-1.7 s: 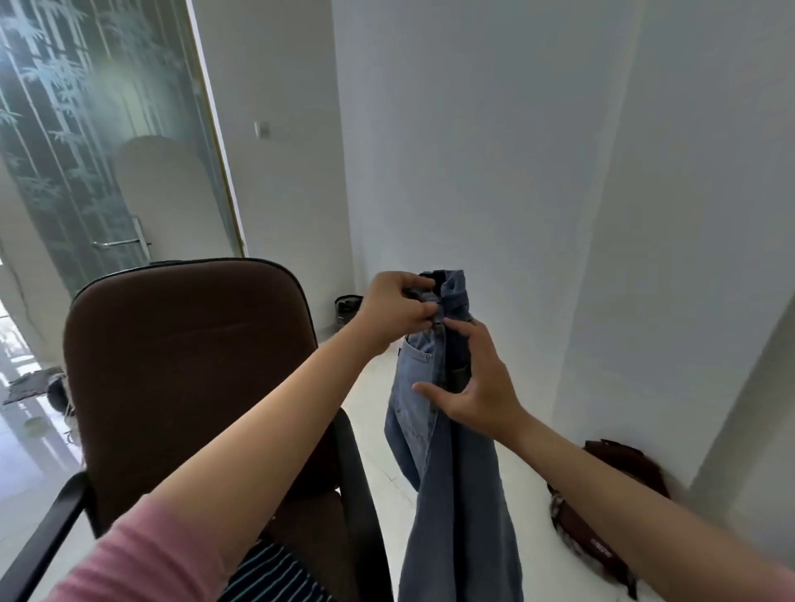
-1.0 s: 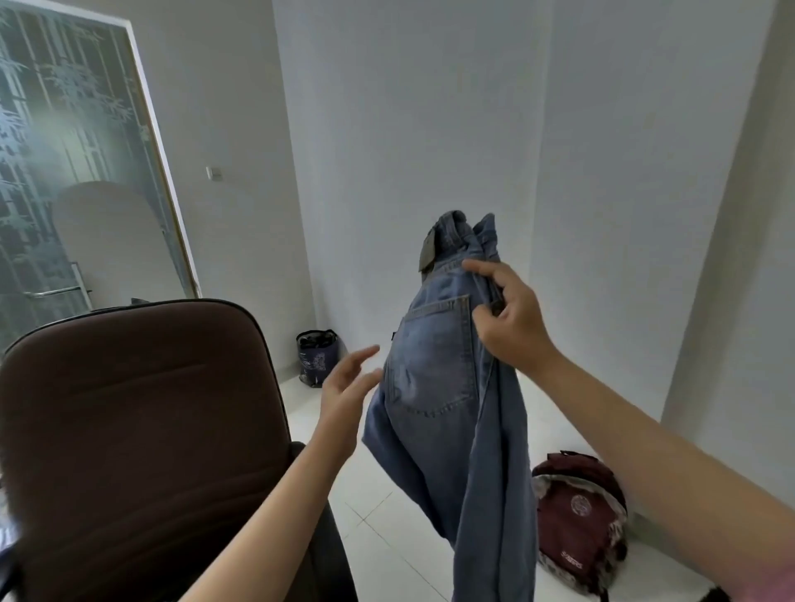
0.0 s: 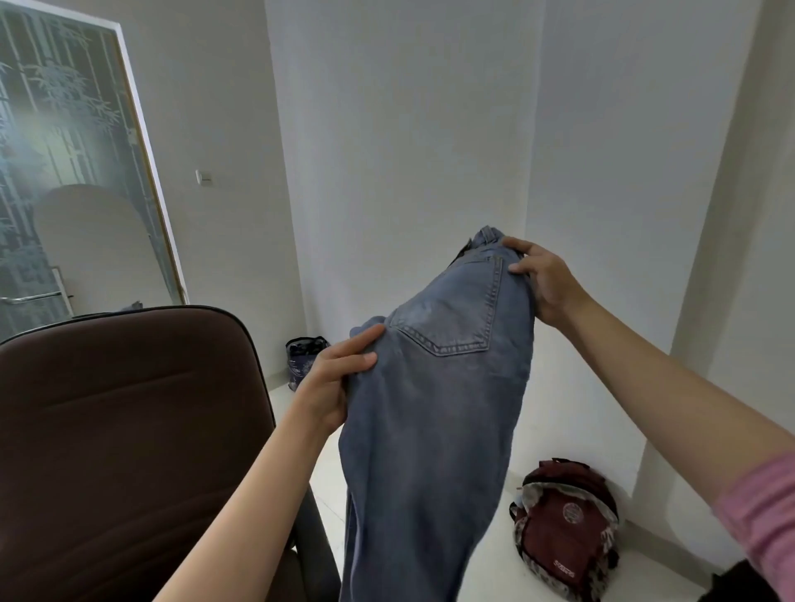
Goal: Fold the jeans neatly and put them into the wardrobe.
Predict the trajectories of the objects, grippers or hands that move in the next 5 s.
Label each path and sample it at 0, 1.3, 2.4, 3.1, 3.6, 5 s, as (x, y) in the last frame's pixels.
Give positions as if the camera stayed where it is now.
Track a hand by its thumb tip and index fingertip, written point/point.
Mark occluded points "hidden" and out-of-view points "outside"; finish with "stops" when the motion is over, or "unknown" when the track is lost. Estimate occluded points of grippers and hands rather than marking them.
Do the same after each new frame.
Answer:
blue jeans: (435, 416) (426, 467) (472, 433) (384, 391) (389, 434) (435, 397)
left hand: (376, 364)/(389, 331) (346, 346)/(356, 311) (391, 389)/(389, 353) (370, 331)/(359, 259) (305, 336)/(313, 263) (386, 304)/(374, 255)
right hand: (506, 273)/(494, 247) (502, 365)/(509, 353) (494, 304)/(508, 260) (486, 360)/(529, 330) (455, 332)/(449, 321) (523, 297)/(546, 246)

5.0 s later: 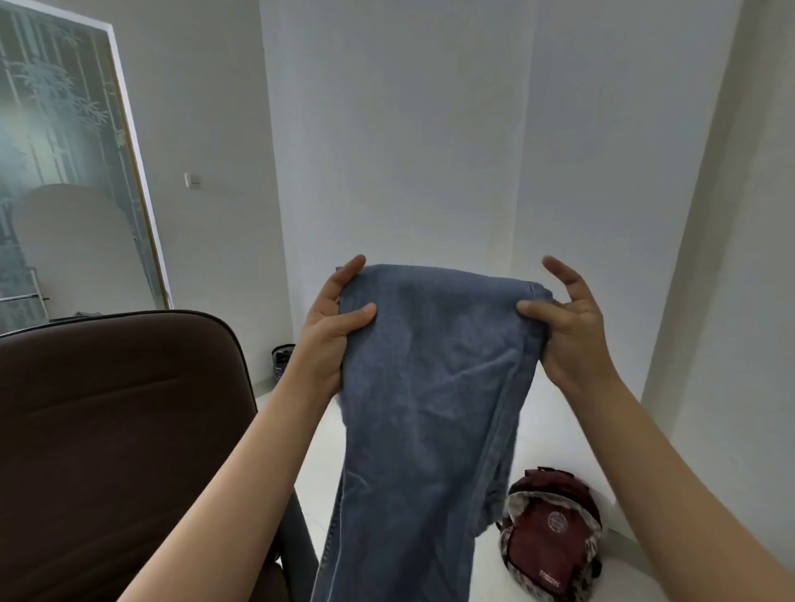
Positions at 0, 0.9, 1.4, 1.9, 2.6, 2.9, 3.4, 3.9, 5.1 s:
blue jeans: (429, 403) (421, 442) (426, 455) (434, 439) (415, 430) (408, 433) (402, 448) (405, 429) (405, 426)
left hand: (382, 311)/(370, 264) (352, 348)/(352, 298) (349, 312)/(348, 302) (368, 329)/(377, 302) (356, 319)/(353, 277) (355, 320)/(354, 288) (362, 324)/(364, 276) (359, 325)/(360, 281) (351, 319)/(372, 291)
right hand: (514, 307)/(537, 258) (465, 318)/(484, 281) (494, 294)/(515, 296) (503, 315)/(486, 307) (478, 323)/(488, 284) (481, 310)/(482, 294) (481, 321)/(503, 303) (464, 363)/(483, 306) (472, 345)/(484, 317)

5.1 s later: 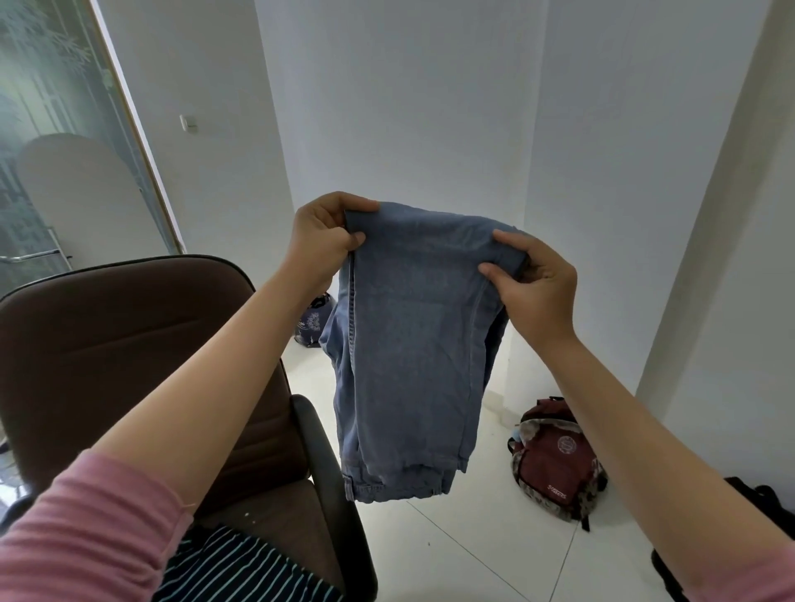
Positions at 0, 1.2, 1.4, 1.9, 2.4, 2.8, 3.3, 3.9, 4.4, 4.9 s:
blue jeans: (415, 348) (427, 352) (425, 358) (454, 363) (466, 345) (452, 342) (430, 353) (432, 340) (425, 330) (423, 365)
left hand: (357, 247)/(376, 213) (359, 221)/(373, 209) (361, 217)/(376, 206) (353, 223)/(351, 202) (373, 334)/(380, 315) (392, 312)/(386, 283) (398, 296)/(390, 239) (396, 270)/(395, 214) (383, 232)/(373, 172) (358, 225)/(351, 172)
right hand: (481, 267)/(494, 236) (509, 225)/(517, 215) (506, 241)/(524, 214) (500, 219)/(501, 193) (472, 194)/(469, 163) (485, 188)/(490, 152) (533, 232)/(537, 202) (539, 225)/(591, 192) (477, 344)/(571, 273) (477, 316)/(480, 276)

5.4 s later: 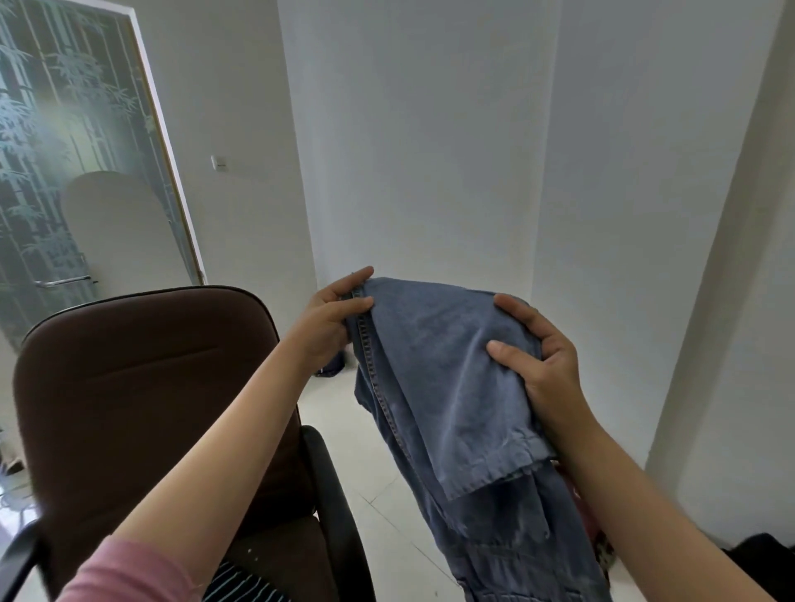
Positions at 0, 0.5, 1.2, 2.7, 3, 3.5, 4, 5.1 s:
blue jeans: (462, 428) (465, 451) (445, 473) (442, 450) (442, 430) (447, 440) (465, 446) (472, 521)
left hand: (374, 304)/(377, 273) (374, 401)/(380, 405) (383, 440)/(382, 399) (377, 397)/(367, 366) (391, 370)/(381, 341) (391, 367)/(378, 344) (393, 380)/(386, 362) (468, 513)/(471, 493)
right hand: (488, 344)/(496, 304) (474, 358)/(480, 320) (480, 390)/(498, 338) (497, 386)/(497, 370) (508, 369)/(519, 358) (511, 372)/(522, 361) (517, 376)/(533, 370) (500, 540)/(506, 495)

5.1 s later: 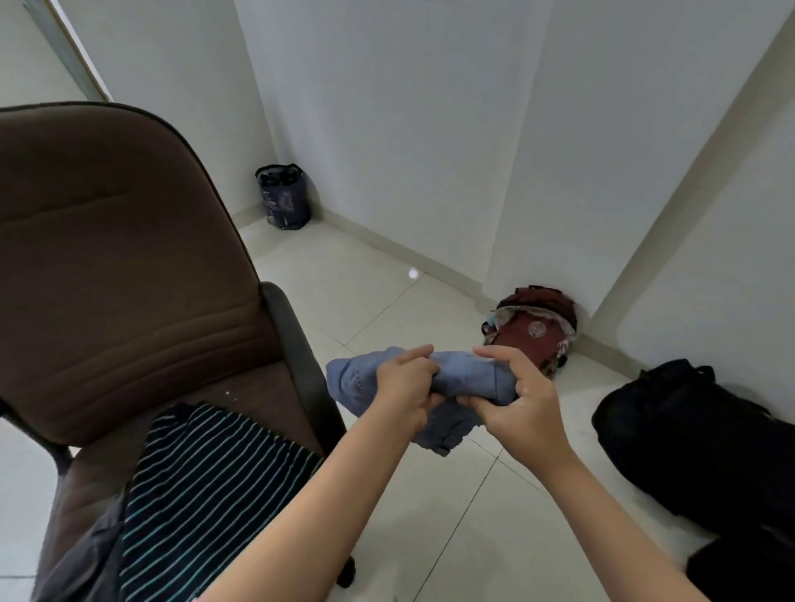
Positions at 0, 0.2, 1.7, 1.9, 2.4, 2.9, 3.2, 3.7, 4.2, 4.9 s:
blue jeans: (435, 379) (435, 368) outside hidden hidden hidden hidden hidden hidden hidden
left hand: (432, 370)/(436, 350) (431, 370)/(425, 338) outside outside unknown
right hand: (463, 397)/(474, 357) (474, 380)/(505, 338) outside unknown

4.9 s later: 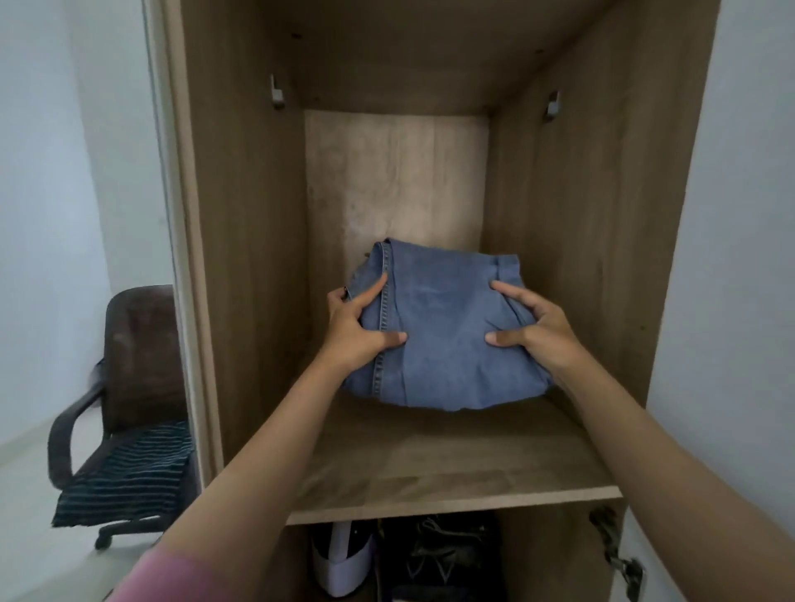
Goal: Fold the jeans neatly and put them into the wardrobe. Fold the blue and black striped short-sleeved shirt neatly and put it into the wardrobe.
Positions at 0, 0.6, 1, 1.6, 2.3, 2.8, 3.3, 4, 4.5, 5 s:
blue jeans: (445, 329) (413, 355) (404, 348) (401, 341) (415, 399) hidden hidden hidden hidden hidden
left hand: (408, 334)/(386, 275) (384, 340)/(363, 323) (397, 351)/(390, 363) (388, 357)/(384, 345) outside/(227, 591) unknown
right hand: (482, 338)/(488, 284) (435, 350)/(439, 333) (417, 360)/(422, 346) (421, 357)/(428, 344) (316, 593)/(320, 535) unknown

